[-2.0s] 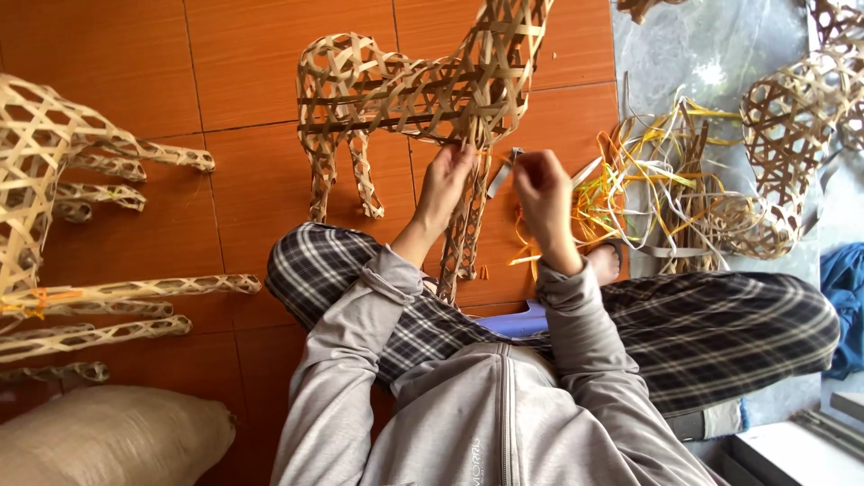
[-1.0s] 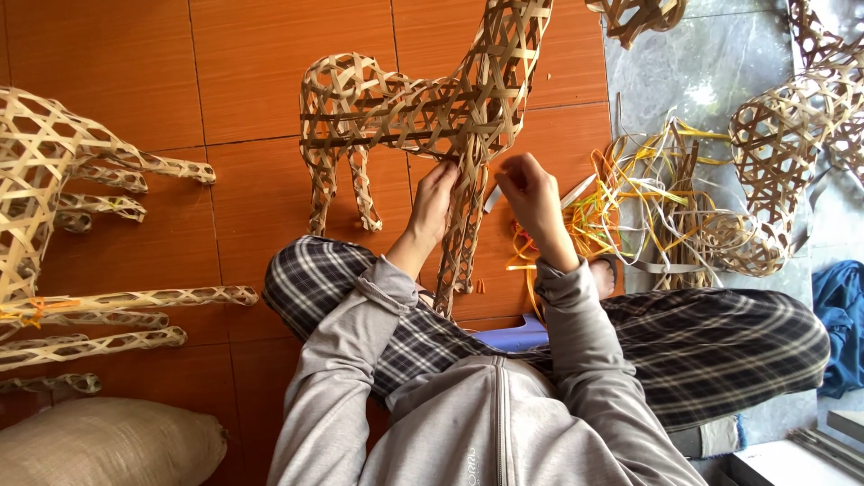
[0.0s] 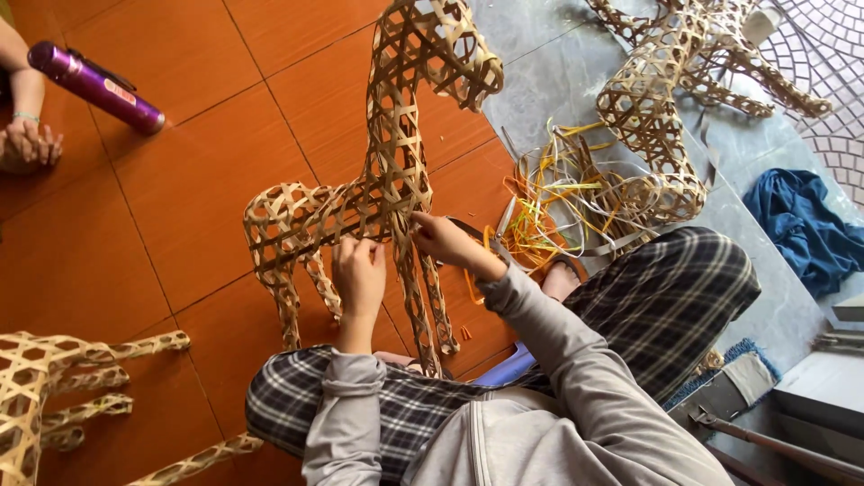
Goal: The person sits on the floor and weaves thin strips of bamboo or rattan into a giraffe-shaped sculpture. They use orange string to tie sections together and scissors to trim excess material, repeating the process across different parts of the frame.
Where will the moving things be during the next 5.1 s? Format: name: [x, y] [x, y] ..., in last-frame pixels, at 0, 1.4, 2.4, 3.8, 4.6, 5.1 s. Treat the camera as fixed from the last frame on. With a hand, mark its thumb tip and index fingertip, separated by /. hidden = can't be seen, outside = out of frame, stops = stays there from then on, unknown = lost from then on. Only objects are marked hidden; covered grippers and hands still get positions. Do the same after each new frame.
woven bamboo giraffe: [371, 203] [367, 209] [351, 212] stops
bundle of orange string: [520, 243] [508, 256] [504, 254] [492, 257] [480, 252] [482, 250]
left hand: [380, 246]/[377, 246] [400, 255]/[397, 256] [383, 247]/[384, 260] [394, 251]/[387, 247] [381, 240]/[381, 237] [375, 246]/[358, 225]
right hand: [407, 238]/[403, 229] [397, 258]/[402, 248] [402, 236]/[405, 229] [401, 262]/[400, 257] [387, 257]/[379, 249] [386, 250]/[382, 242]

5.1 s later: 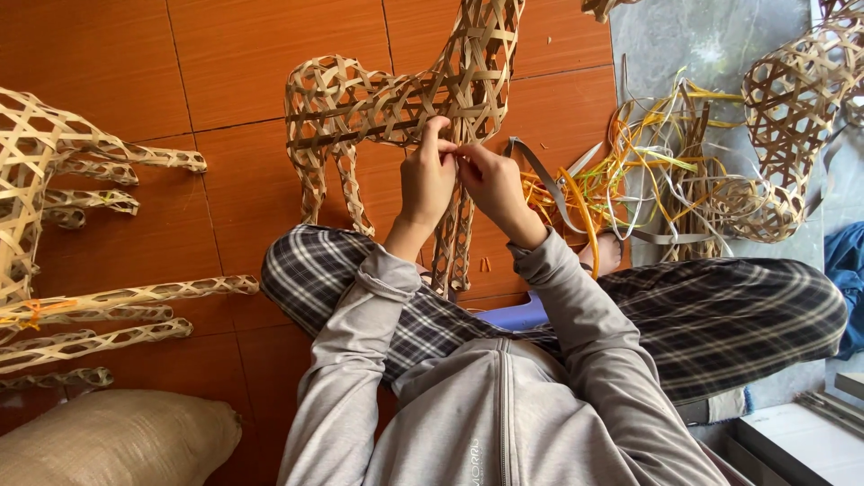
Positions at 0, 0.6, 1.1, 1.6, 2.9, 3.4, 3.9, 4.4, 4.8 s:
woven bamboo giraffe: [432, 103] [431, 106] [414, 99] stops
red-handled scissors: [576, 169] [576, 169] [576, 169] [581, 164] [574, 148] [581, 124] [586, 105] [529, 197] [487, 171]
bundle of orange string: [564, 200] [567, 203] [562, 186] [567, 197] [568, 171] [591, 158] [606, 149] [564, 212] [527, 195]
left hand: [447, 149]/[440, 118] [452, 153]/[450, 156] [449, 153]/[450, 161] [449, 155]/[441, 166] [450, 158]/[443, 165] [450, 158]/[445, 165] [446, 158]/[443, 166] [446, 151]/[449, 156] [449, 156]/[453, 161]
right hand: [460, 159]/[459, 148] [461, 153]/[455, 149] [439, 189]/[440, 185] [565, 171]/[562, 169] [556, 157]/[555, 161] [561, 149]/[569, 138] [593, 113]/[581, 112] [550, 198]/[532, 199] [526, 175]/[490, 178]

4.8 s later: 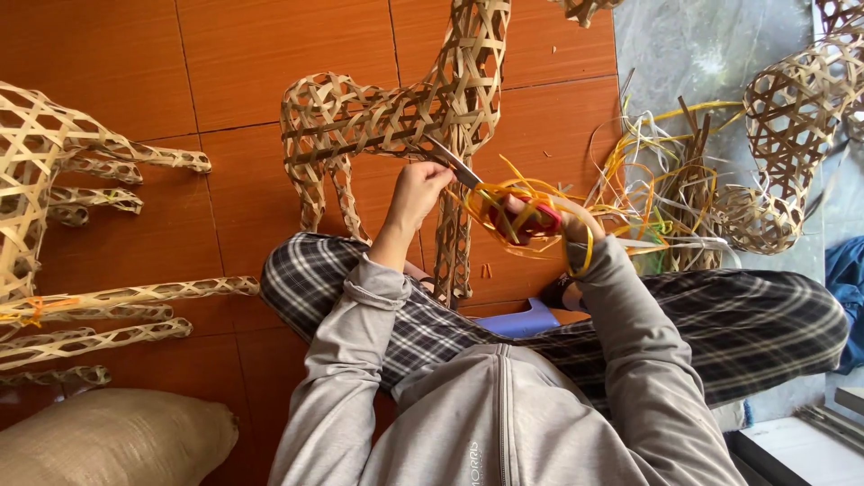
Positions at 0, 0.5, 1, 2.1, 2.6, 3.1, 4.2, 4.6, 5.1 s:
woven bamboo giraffe: [427, 115] [427, 115] [427, 115] [423, 110] [386, 55] [361, 95] [397, 25] [405, 14] [399, 19]
red-handled scissors: [489, 193] [551, 187] [603, 172] [611, 181] stops
bundle of orange string: [527, 213] [538, 214] [548, 230] [540, 229] [531, 232] [519, 226] [523, 235] [528, 241] [526, 247]
left hand: [450, 172]/[454, 176] [445, 170]/[448, 174] [446, 168]/[450, 174] [414, 110]/[401, 109] [451, 103]/[405, 41] [453, 75]/[434, 59] [437, 84]/[392, 18] [423, 91]/[420, 37] [432, 52]/[409, 19]
right hand: [526, 197]/[491, 197] [563, 189]/[542, 188] [583, 180]/[583, 171] [432, 226]/[446, 212] [468, 154]/[478, 125] [471, 140]/[478, 114] [443, 51]/[422, 51] [444, 52]/[434, 35] [438, 59]/[426, 40]

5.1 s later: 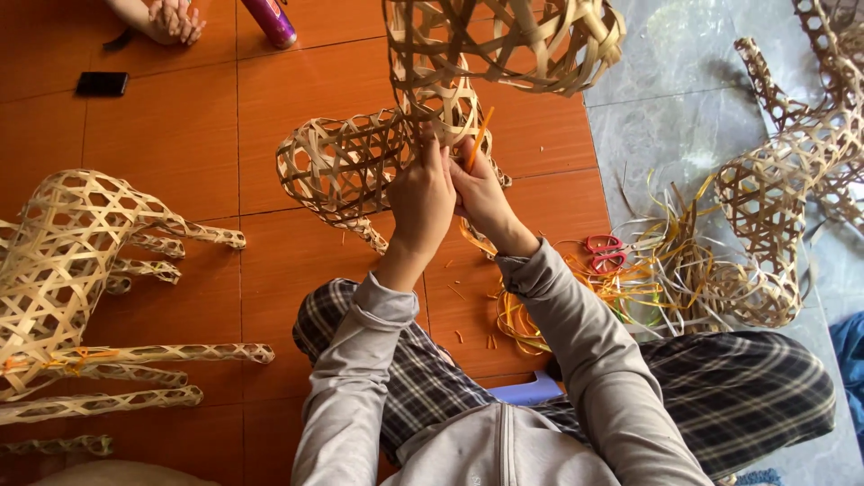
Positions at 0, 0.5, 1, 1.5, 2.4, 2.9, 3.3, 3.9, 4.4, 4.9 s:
woven bamboo giraffe: [419, 124] [420, 122] [417, 123] [419, 125] [427, 132] [425, 133] [425, 129] [424, 135] stops
bundle of orange string: [529, 308] [523, 312] [512, 311] [512, 311] [518, 312] [511, 313] [512, 308] [513, 313] [522, 304] [518, 307]
left hand: [445, 149]/[427, 126] [450, 147]/[435, 147] [448, 145]/[446, 146] [449, 149]/[456, 154] [453, 152]/[459, 168] [449, 156]/[449, 165] [438, 160]/[434, 135] [442, 163]/[437, 162] [439, 177]/[432, 172] [465, 180]/[462, 178]
right hand: [449, 154]/[440, 140] [452, 156]/[442, 146] [459, 152]/[444, 155] [458, 157]/[443, 154] [487, 157]/[491, 159] [466, 159]/[448, 156] [465, 155]/[450, 156] [464, 180]/[455, 171] [475, 171]/[479, 164] [478, 177]/[486, 184]

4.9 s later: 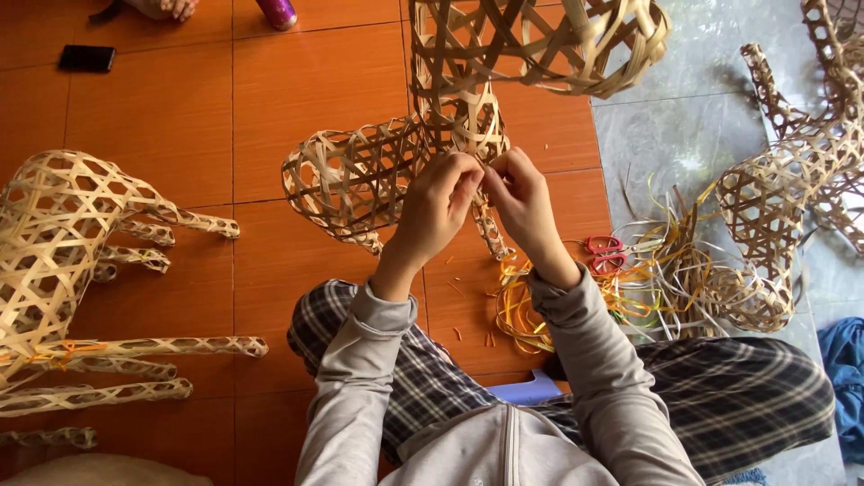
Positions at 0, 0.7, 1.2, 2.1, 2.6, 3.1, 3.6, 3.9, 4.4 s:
woven bamboo giraffe: [443, 128] [461, 135] [463, 138] [462, 136] [478, 126] stops
bundle of orange string: [524, 308] [526, 319] [527, 318] [531, 323] [543, 314] [542, 319] [550, 326] stops
left hand: [478, 176]/[474, 173] [478, 190]/[469, 184] [478, 176]/[471, 171] [481, 187]/[468, 201] [488, 166]/[476, 165] [486, 163]/[482, 165] [494, 179]/[491, 169] [491, 175]/[487, 164] [483, 164]/[484, 153]
right hand: [488, 172]/[496, 180] [485, 187]/[488, 176] [488, 179]/[477, 161] [504, 175]/[509, 177] [489, 181]/[493, 170] [500, 184]/[504, 181] [511, 183]/[509, 169] [523, 198]/[512, 171] [488, 199]/[487, 176]

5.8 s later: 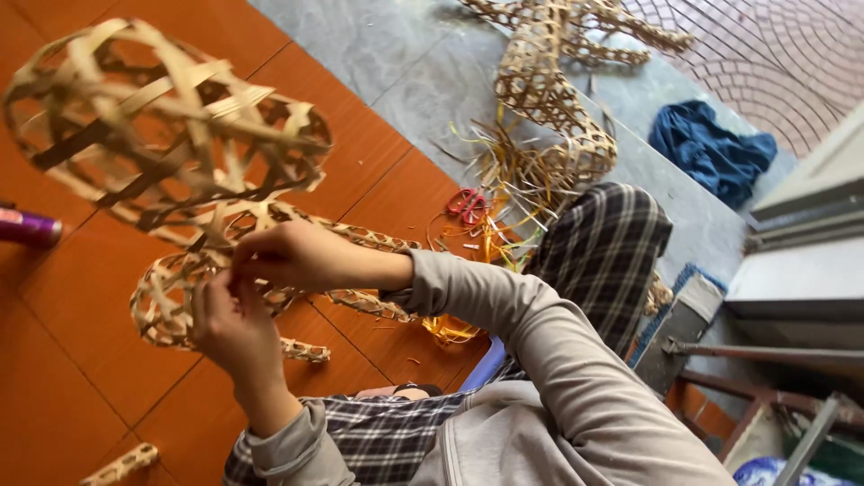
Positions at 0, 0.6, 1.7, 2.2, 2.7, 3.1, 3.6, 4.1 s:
woven bamboo giraffe: [216, 229] [237, 222] [219, 250] [221, 254] [209, 252] [216, 246] [226, 246] [224, 251]
red-handled scissors: [471, 205] [471, 205] [467, 211] [476, 239] [475, 249] [472, 241] [429, 216] [363, 291]
bundle of orange string: [452, 324] [472, 299] [419, 306] [408, 326] [394, 365] [387, 371] [399, 362] [387, 378]
left hand: [242, 268]/[236, 273] [251, 272]/[257, 274] [241, 284]/[236, 287] [249, 283]/[248, 286] [246, 285]/[243, 283] [253, 277]/[248, 279] [255, 273]/[254, 277] [252, 281]/[253, 286]
right hand: [248, 272]/[237, 268] [288, 277]/[304, 266] [445, 227]/[447, 208] [466, 243]/[483, 228] [467, 263]/[485, 228] [460, 239]/[477, 223] [423, 204]/[412, 208] [374, 317]/[367, 308]

